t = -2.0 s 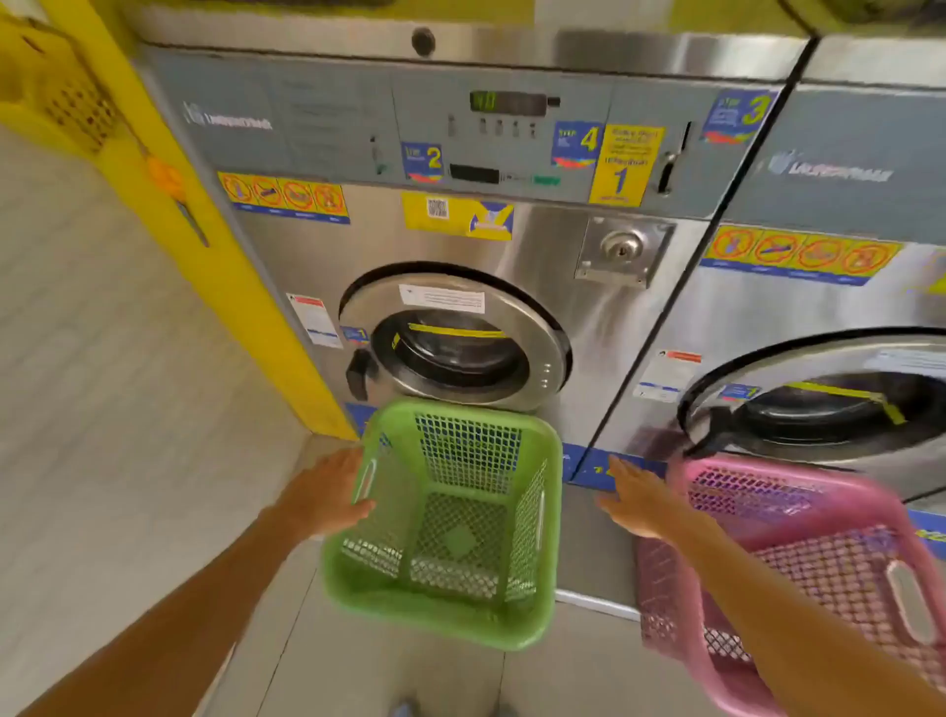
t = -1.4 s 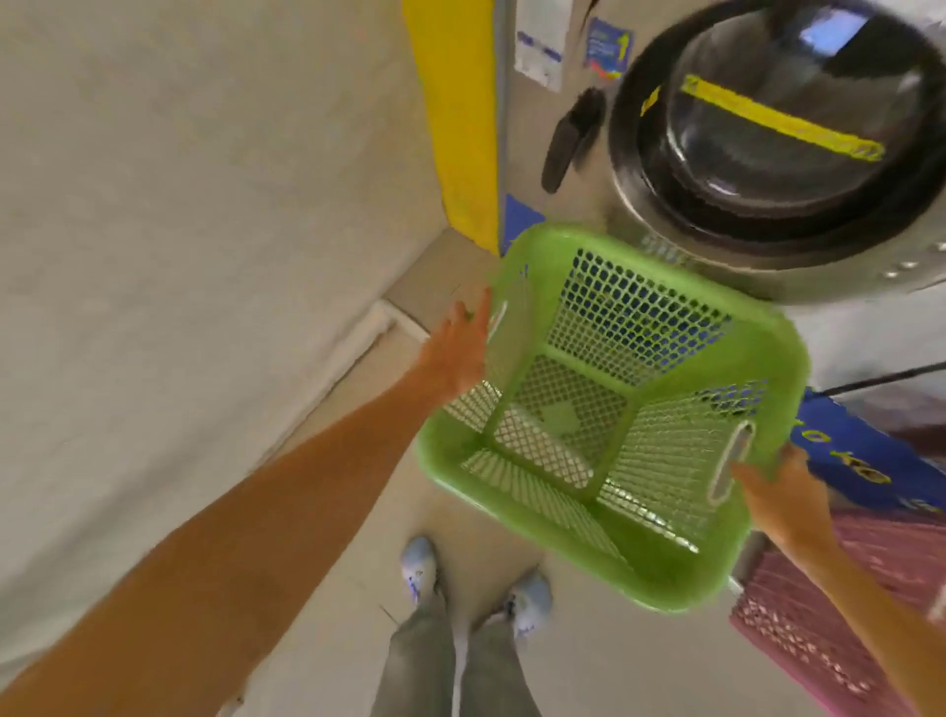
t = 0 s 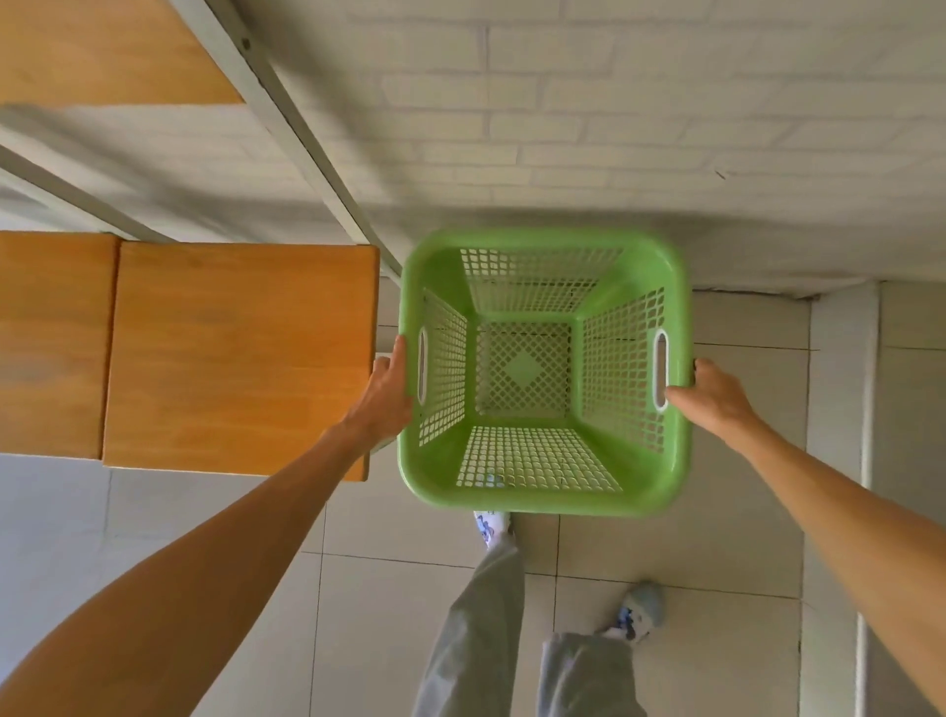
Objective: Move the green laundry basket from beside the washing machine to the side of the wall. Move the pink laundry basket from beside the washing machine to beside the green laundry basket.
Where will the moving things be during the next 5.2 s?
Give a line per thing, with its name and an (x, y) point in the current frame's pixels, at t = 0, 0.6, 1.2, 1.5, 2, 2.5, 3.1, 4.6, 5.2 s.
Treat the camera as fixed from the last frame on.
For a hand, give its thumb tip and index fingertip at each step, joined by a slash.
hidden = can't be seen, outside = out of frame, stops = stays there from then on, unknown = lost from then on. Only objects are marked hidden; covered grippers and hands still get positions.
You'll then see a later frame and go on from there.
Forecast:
green laundry basket: (541, 370) (525, 353) (488, 328) stops
pink laundry basket: outside outside outside outside outside outside outside (855, 369) (864, 366)
left hand: (410, 398)/(405, 338) (440, 427)/(420, 344) outside unknown
right hand: (674, 401)/(680, 387) (686, 456)/(719, 412) unknown

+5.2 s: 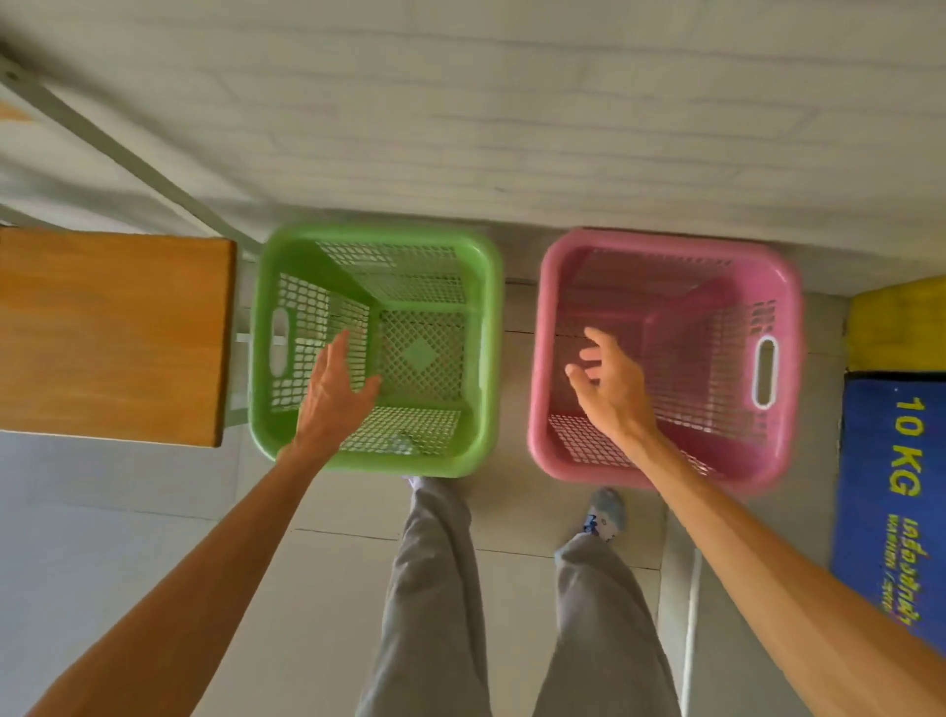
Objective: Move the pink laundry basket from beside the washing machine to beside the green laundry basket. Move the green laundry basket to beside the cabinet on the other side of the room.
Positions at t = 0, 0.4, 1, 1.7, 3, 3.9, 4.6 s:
green laundry basket: (380, 350) (380, 343) (343, 387) outside outside outside outside
left hand: (380, 377)/(342, 329) (276, 342)/(255, 298) (180, 358)/(147, 310) outside outside outside outside
right hand: (570, 365)/(588, 329) (471, 346)/(505, 318) (489, 378)/(524, 332) outside outside outside outside

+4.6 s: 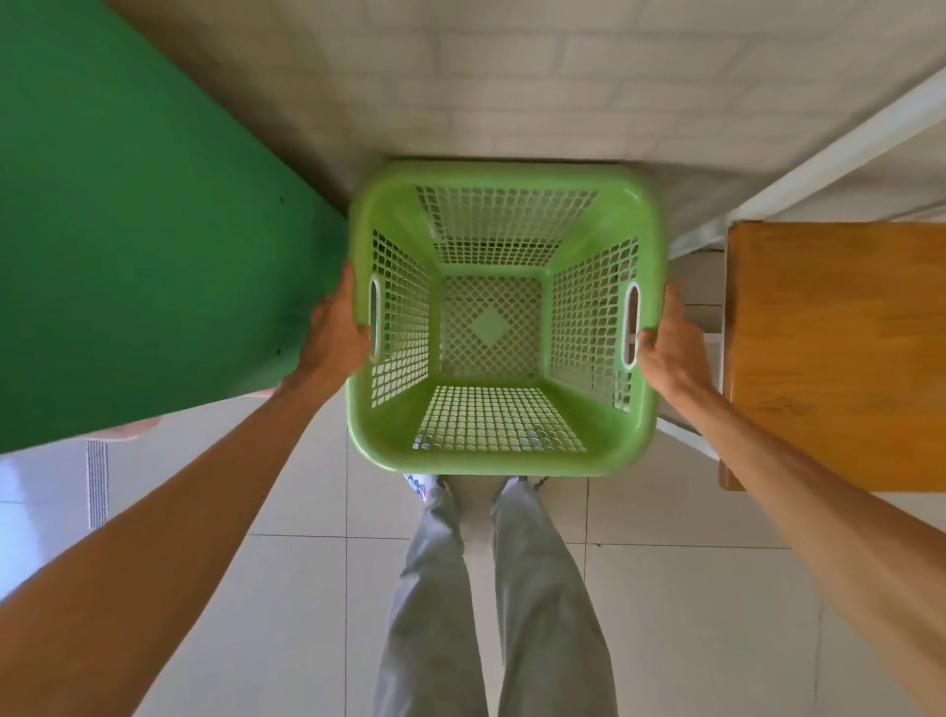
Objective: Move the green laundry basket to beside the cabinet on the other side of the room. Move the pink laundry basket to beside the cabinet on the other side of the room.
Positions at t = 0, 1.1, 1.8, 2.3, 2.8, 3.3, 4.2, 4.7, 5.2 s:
left hand: (363, 334)/(349, 258) outside/(324, 706) unknown
right hand: (646, 332)/(656, 289) outside unknown

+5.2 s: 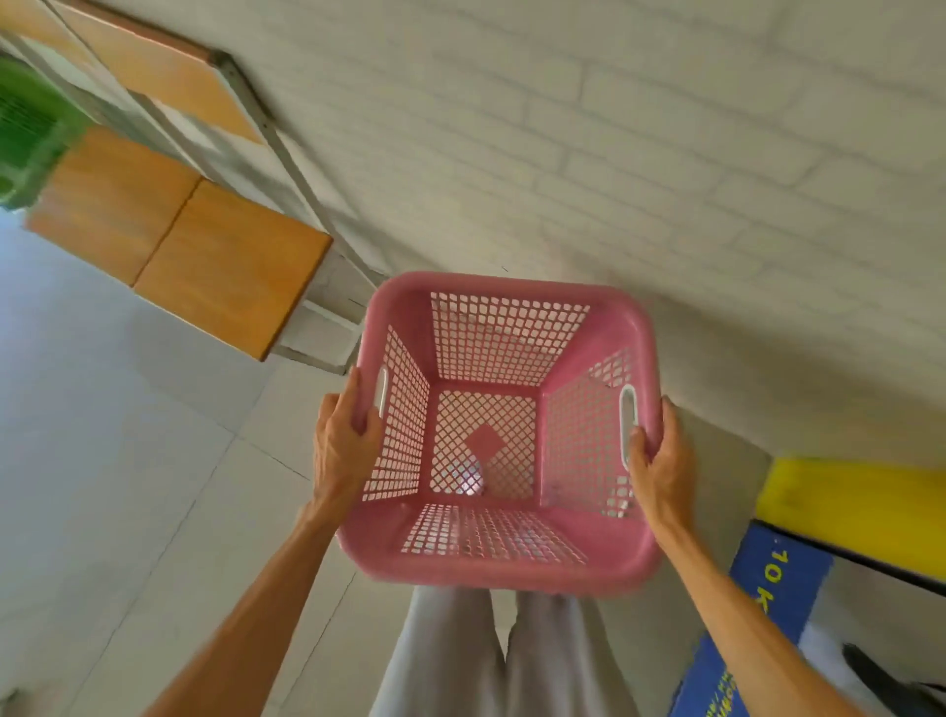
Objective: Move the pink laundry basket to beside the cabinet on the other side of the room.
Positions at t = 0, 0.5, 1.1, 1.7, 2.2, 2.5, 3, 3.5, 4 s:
pink laundry basket: (503, 433) (272, 480) outside outside outside outside outside outside outside
left hand: (374, 402)/(351, 368) outside outside outside outside outside outside outside outside
right hand: (638, 428)/(663, 399) (293, 426)/(302, 366) outside outside outside outside outside outside outside

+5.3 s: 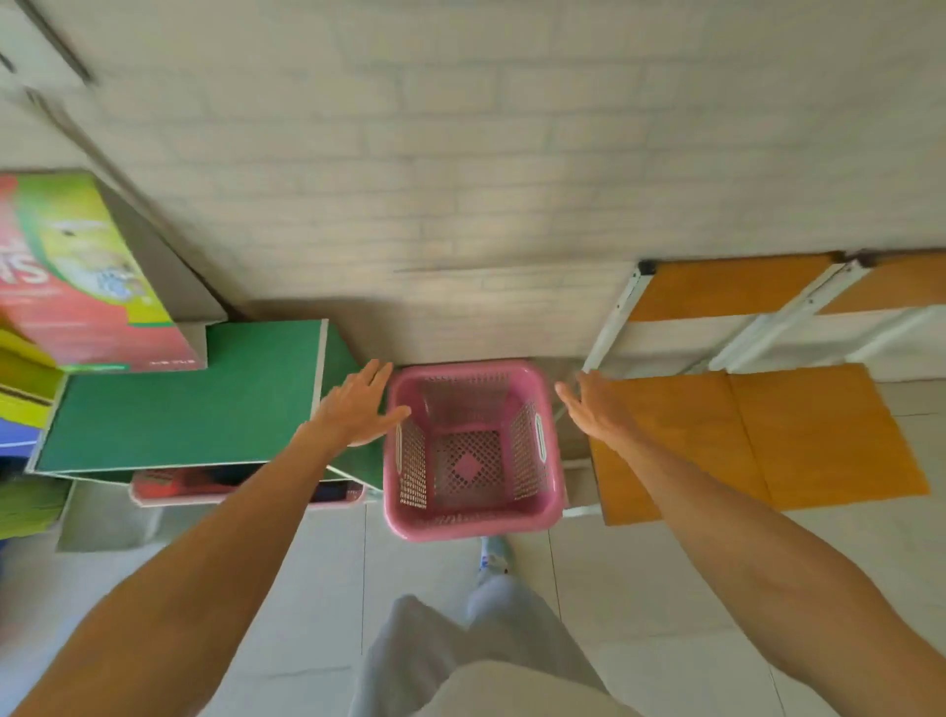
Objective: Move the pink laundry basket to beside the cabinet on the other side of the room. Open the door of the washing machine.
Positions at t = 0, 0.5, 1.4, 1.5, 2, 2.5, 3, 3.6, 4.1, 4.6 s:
left hand: (411, 408)/(388, 360) (563, 274)/(555, 165) outside outside outside outside outside outside outside outside
right hand: (559, 382)/(577, 380) outside outside outside outside outside outside outside outside outside

